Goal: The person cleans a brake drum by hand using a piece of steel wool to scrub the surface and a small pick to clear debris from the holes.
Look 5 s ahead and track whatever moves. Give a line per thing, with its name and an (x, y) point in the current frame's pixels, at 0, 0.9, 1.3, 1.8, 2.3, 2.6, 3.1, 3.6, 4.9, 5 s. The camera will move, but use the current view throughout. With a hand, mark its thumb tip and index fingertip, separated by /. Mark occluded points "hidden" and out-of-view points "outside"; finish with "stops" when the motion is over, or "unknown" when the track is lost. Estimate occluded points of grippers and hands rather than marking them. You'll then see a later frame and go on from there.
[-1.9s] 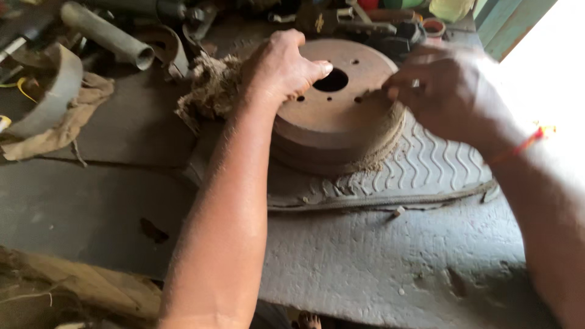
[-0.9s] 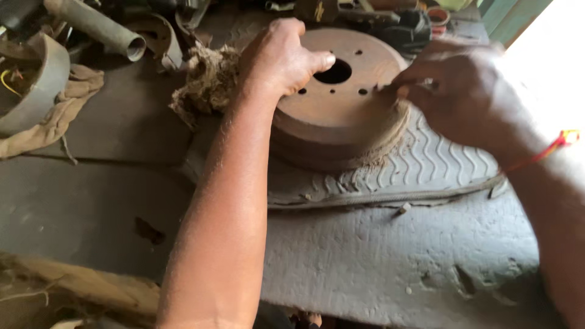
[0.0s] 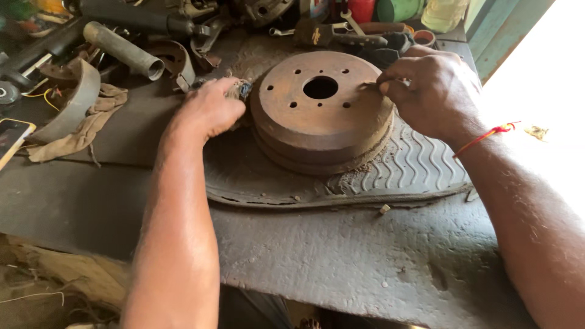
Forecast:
brown steel wool wad: (238, 90) (267, 50) (271, 45) (277, 54) (277, 55) (276, 50) (279, 46) (281, 47) (273, 54) (274, 55)
flat metal scraping pick: (371, 86) (371, 87) (373, 98) (364, 87) (354, 88) (358, 91) (358, 85) (357, 84) (375, 95) (374, 84)
left hand: (237, 104)/(236, 74) (277, 54)/(260, 64) (276, 50)/(259, 61) (285, 65)/(272, 58) (286, 68)/(273, 57) (285, 69)/(280, 65) (287, 61)/(275, 54) (290, 62)/(270, 48) (287, 76)/(271, 62) (291, 71)/(258, 49)
right hand: (384, 84)/(381, 77) (379, 87)/(380, 83) (387, 95)/(385, 88) (375, 86)/(369, 84) (368, 86)/(364, 83) (366, 87)/(365, 82) (372, 80)/(370, 76) (370, 83)/(370, 76) (388, 90)/(385, 83) (377, 87)/(378, 76)

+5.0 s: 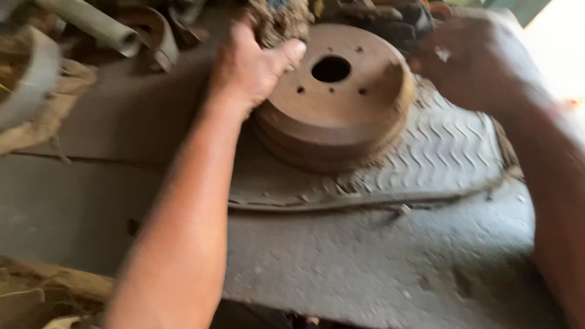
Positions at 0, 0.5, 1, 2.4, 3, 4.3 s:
flat metal scraping pick: (404, 62) (400, 60) (405, 51) (384, 64) (373, 62) (432, 58)
left hand: (302, 43)/(260, 12) (297, 40)/(275, 23) (308, 40)/(280, 8) (304, 41)/(277, 16) (302, 46)/(278, 15) (310, 43)/(283, 17)
right hand: (408, 66)/(409, 52) (414, 58)/(419, 47) (419, 46)/(421, 35) (397, 50)/(395, 52) (385, 62)/(384, 56) (408, 58)/(415, 49)

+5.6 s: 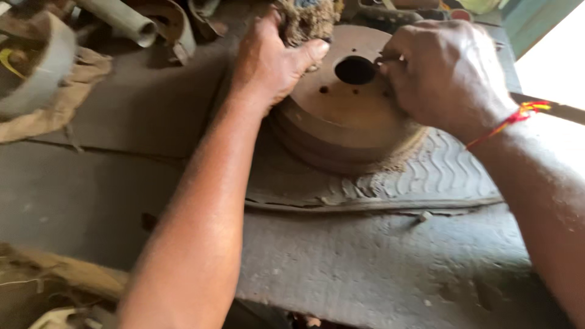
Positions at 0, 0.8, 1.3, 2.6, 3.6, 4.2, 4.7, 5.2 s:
flat metal scraping pick: (523, 100) (406, 71) (574, 149) (566, 81) (546, 74) (530, 76) (529, 72) (548, 79)
left hand: (322, 47)/(297, 17) (324, 43)/(283, 7) (315, 41)/(296, 17) (321, 41)/(298, 24) (321, 44)/(292, 20) (321, 44)/(297, 20) stops
right hand: (393, 56)/(400, 48) (408, 57)/(408, 60) (448, 67)/(461, 67) (417, 71)/(421, 78) (409, 53)/(416, 56) (382, 71)/(396, 73) (391, 66)/(396, 66) (402, 77)/(407, 75)

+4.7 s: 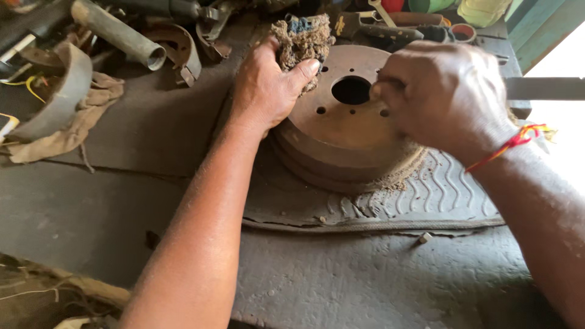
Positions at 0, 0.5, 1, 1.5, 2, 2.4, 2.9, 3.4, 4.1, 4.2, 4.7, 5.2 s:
flat metal scraping pick: (523, 88) (545, 94) (465, 104) (449, 119) (431, 119) (422, 109) (406, 107) (399, 100) (385, 102) (389, 112) (383, 98) (419, 111)
right hand: (383, 83)/(388, 82) (394, 93)/(401, 90) (449, 121)/(440, 98) (448, 129)/(436, 115) (431, 119)/(420, 112) (428, 113)/(434, 111) (410, 107)/(411, 106) (404, 102)/(404, 96) (396, 96)/(391, 95) (389, 114)/(395, 110) (393, 102)/(387, 92) (423, 111)/(419, 103)

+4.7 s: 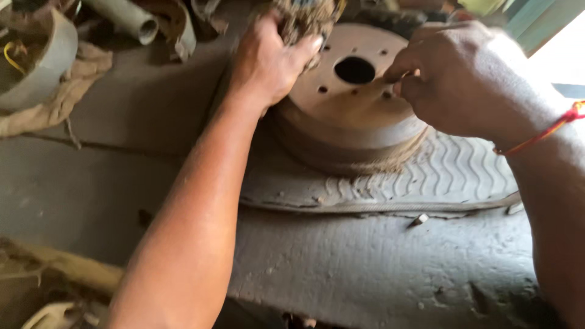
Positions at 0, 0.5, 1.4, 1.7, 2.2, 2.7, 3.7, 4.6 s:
flat metal scraping pick: (393, 80) (427, 95) (401, 76) (401, 71) (426, 72) (474, 43) (453, 97) (405, 70)
left hand: (318, 41)/(300, 23) (318, 40)/(293, 17) (317, 41)/(293, 16) (322, 39)/(297, 14) (319, 40)/(290, 14) (321, 39)/(297, 14) stops
right hand: (403, 84)/(397, 74) (431, 96)/(427, 88) (420, 77)/(421, 70) (412, 77)/(413, 63) (428, 67)/(424, 60) (460, 67)/(473, 38) (458, 103)/(445, 94) (431, 66)/(425, 61)

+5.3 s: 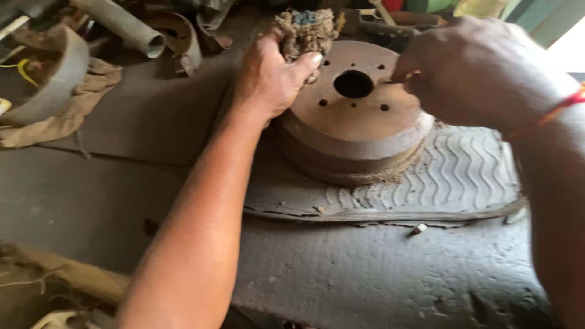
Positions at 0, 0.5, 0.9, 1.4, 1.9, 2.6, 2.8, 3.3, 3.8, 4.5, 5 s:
flat metal scraping pick: (393, 82) (397, 92) (380, 80) (389, 89) (420, 94) (406, 81) (396, 78) (396, 74) (386, 81) (384, 81) (414, 77)
left hand: (317, 57)/(298, 35) (310, 57)/(282, 34) (313, 53)/(290, 31) (314, 50)/(288, 27) (315, 53)/(286, 29) (308, 56)/(282, 34) (306, 55)/(280, 32) (316, 52)/(293, 31) (311, 58)/(288, 35) (306, 56)/(282, 33) (311, 57)/(289, 35)
right hand: (408, 78)/(404, 69) (410, 88)/(411, 90) (403, 78)/(395, 67) (398, 76)/(389, 80) (432, 97)/(426, 92) (407, 80)/(399, 77) (418, 81)/(417, 73) (415, 71)/(407, 65) (404, 82)/(403, 74) (390, 76)/(386, 72) (444, 73)/(441, 76)

